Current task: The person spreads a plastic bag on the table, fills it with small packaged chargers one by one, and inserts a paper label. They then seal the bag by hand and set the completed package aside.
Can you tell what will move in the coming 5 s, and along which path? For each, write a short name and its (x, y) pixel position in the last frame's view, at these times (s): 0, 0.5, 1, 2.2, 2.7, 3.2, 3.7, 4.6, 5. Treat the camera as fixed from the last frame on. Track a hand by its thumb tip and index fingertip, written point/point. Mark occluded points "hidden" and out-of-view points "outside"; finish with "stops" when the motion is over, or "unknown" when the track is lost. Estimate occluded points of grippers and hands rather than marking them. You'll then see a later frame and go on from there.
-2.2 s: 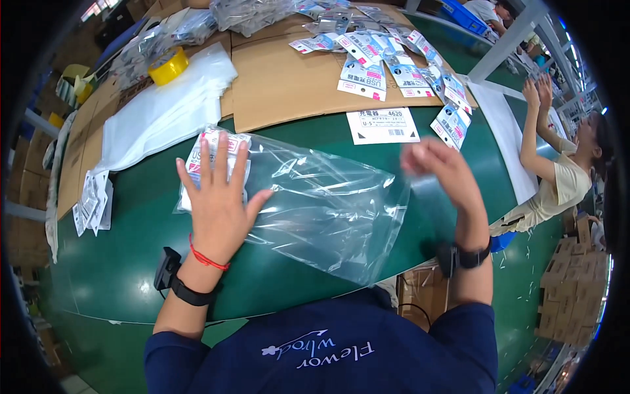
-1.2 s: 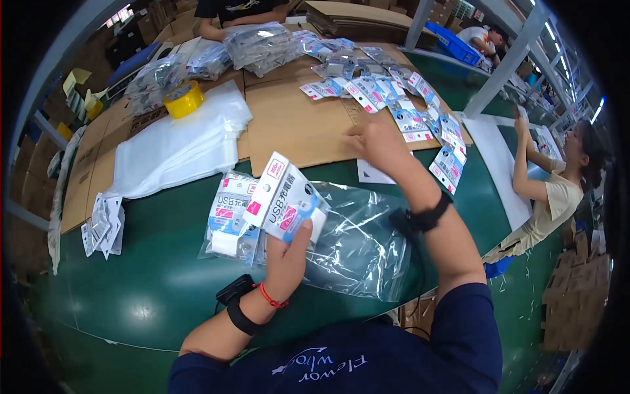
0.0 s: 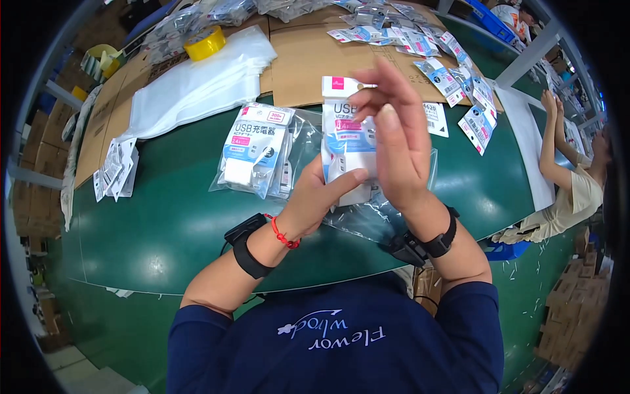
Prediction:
clear plastic bag: (307, 163) (307, 163) (307, 163) (307, 163) (307, 163) (307, 163) (347, 180) (336, 186) (332, 186)
bunch of packaged USB chargers: (349, 138) (358, 129) (314, 171) (337, 187) (384, 234) (478, 215) (444, 222) (434, 229) (426, 224)
left hand: (360, 172)/(359, 149) (334, 149)/(336, 127) (294, 150)/(297, 111) (326, 157)/(321, 114) (393, 217)/(374, 147) (398, 215)/(389, 207) (394, 216)/(390, 215) (391, 232)/(393, 228) (389, 236)/(390, 232)
right hand: (388, 105)/(380, 59) (388, 164)/(378, 138) (416, 78)/(421, 54) (353, 237)/(325, 214) (398, 229)/(395, 189) (488, 212)/(482, 196) (446, 209)/(435, 192) (431, 222)/(422, 211) (430, 212)/(419, 200)

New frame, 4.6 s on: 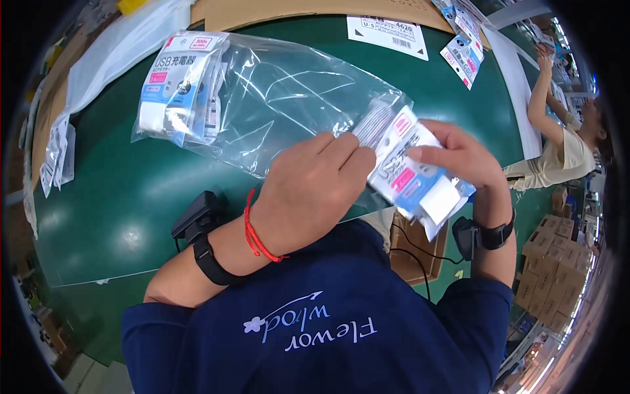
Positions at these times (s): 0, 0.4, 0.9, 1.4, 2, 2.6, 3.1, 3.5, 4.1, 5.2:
clear plastic bag: (276, 113) (272, 111) (268, 123) (265, 123) (271, 129) (269, 140) stops
bunch of packaged USB chargers: (413, 167) (402, 160) (366, 153) (338, 149) (283, 133) (237, 122) stops
bunch of packaged USB chargers: (463, 59) (463, 59) (463, 59) (463, 59) (463, 59) (463, 59) (449, 65) (376, 63) (217, 92) (357, 85)
left hand: (356, 170)/(358, 165) (353, 175)/(354, 171) (355, 220)/(353, 203) (392, 217)/(393, 224) (391, 231)/(396, 246) (374, 277)/(372, 265) (358, 198)/(372, 184) (382, 158)/(368, 84) (196, 93)/(215, 69) (327, 87)/(316, 45)
right hand: (408, 157)/(395, 144) (406, 146)/(391, 131) (377, 139)/(362, 125) (345, 124)/(331, 119) (338, 137)/(331, 149) (313, 163)/(299, 169) (445, 92)/(450, 79) (415, 103)/(412, 78) (406, 24)/(418, 14) (432, 80)/(402, 43)

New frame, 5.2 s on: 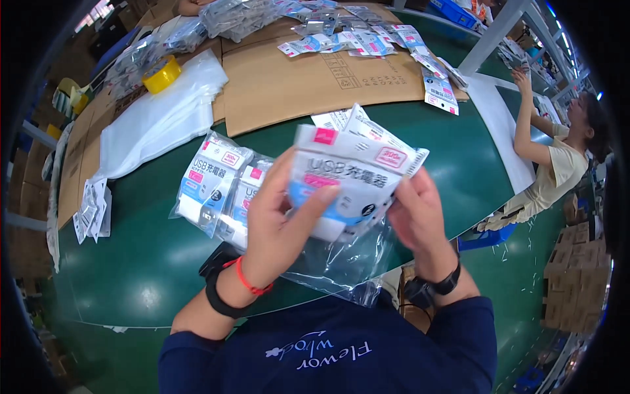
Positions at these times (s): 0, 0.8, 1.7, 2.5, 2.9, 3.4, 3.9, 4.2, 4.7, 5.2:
clear plastic bag: (281, 222) (281, 222) (291, 214) (293, 212) (292, 214) (304, 222) (310, 212) (312, 213) (314, 218) (316, 223)
bunch of packaged USB chargers: (352, 177) (399, 191) (401, 248) (316, 216) (312, 213) (301, 193) stops
white paper label with barcode: (333, 119) (333, 119) (333, 119) (333, 119) (333, 119) (333, 119) (333, 119) (333, 119) (365, 123) (426, 77)
left hand: (327, 191)/(317, 156) (347, 215)/(340, 202) (356, 263)/(359, 258) (371, 289)/(380, 276) (376, 297)/(385, 281) (317, 257)/(300, 208) (313, 241)/(310, 191) (316, 240)/(312, 191) unknown
right hand: (404, 169)/(382, 137) (418, 180)/(410, 165) (397, 236)/(386, 229) (337, 210)/(331, 198) (332, 215)/(324, 213) (376, 232)/(362, 224) (443, 282)/(428, 284) (367, 134)/(369, 124) (398, 135)/(393, 120) (472, 105)/(462, 97)

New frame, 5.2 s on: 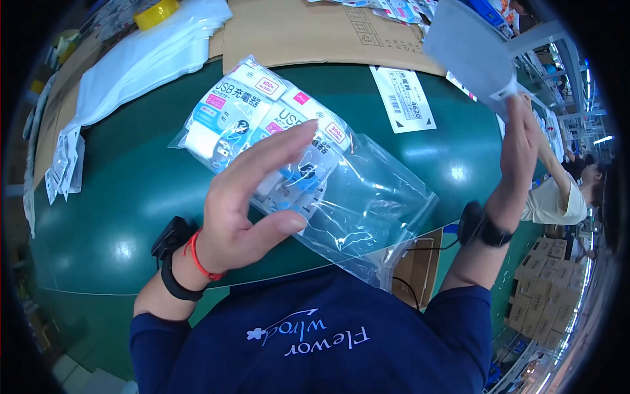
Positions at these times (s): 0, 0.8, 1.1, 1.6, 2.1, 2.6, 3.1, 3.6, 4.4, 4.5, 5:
clear plastic bag: (305, 167) (305, 167) (305, 167) (305, 167) (278, 179) (281, 171) (291, 165) (285, 162) (280, 155) (280, 157) (319, 167)
white paper label with barcode: (471, 54) (348, 122) (411, 139) (427, 235) (355, 196) (301, 159) (299, 150) (280, 137) (257, 127) (258, 126) (249, 129)
left hand: (312, 221)/(310, 137) (301, 121)/(327, 104) (267, 104)/(298, 75) (151, 106)/(166, 85) (158, 104)/(171, 84) (193, 114)/(203, 92) (220, 123)/(228, 97) (201, 136)/(205, 99) (188, 118)/(217, 95) (187, 120)/(218, 95) (250, 165)/(263, 103)
right hand: (498, 96)/(487, 85) (409, 169)/(403, 168) (443, 167)/(441, 167) (456, 246)/(456, 247) (403, 209)/(398, 204) (362, 183)/(359, 181) (367, 164)/(360, 154) (364, 163)/(356, 157) (341, 146)/(344, 150) (340, 146)/(344, 150) (377, 194)/(371, 185)

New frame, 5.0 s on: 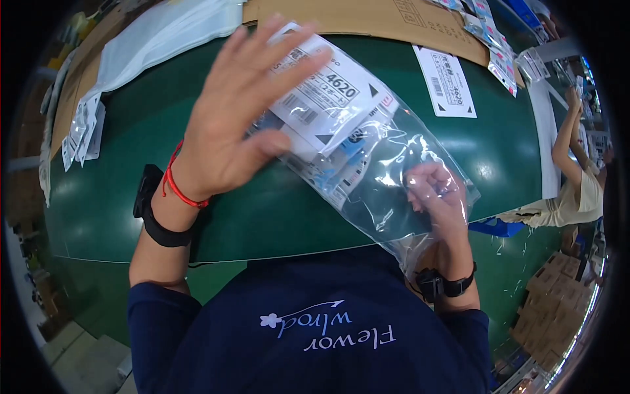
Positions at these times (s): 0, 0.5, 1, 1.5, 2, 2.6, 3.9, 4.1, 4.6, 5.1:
clear plastic bag: (354, 143) (323, 147) (321, 155) (317, 154) (322, 149) (347, 158) (344, 135) stops
left hand: (288, 124)/(307, 60) (343, 220)/(356, 154) (390, 267)/(391, 267) (389, 265)/(385, 267) (376, 274)/(379, 270) (337, 213)/(347, 208) (337, 212)/(343, 210) (337, 215)/(342, 213) (344, 216)/(348, 216) (356, 223)/(359, 223)
right hand: (416, 177)/(410, 167) (453, 212)/(447, 195) (404, 280)/(409, 270) (406, 270)/(413, 263) (489, 223)/(484, 216) (513, 236)/(518, 234) (437, 119)/(428, 96) stops

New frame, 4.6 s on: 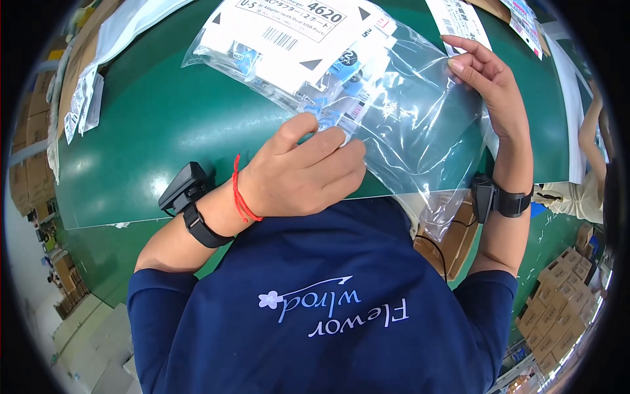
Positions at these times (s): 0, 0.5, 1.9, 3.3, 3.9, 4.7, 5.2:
clear plastic bag: (349, 84) (349, 84) (274, 56) (281, 35) (293, 27) (284, 31) (284, 46)
left hand: (341, 163)/(346, 163) (355, 170)/(358, 170) (210, 77)/(243, 85) (213, 8)/(210, 0) (196, 4)/(210, 2) (209, 0)/(236, 32) (232, 22)/(249, 14)
right hand: (455, 64)/(445, 40) (455, 64)/(446, 39) (365, 34)/(339, 72) outside outside outside outside

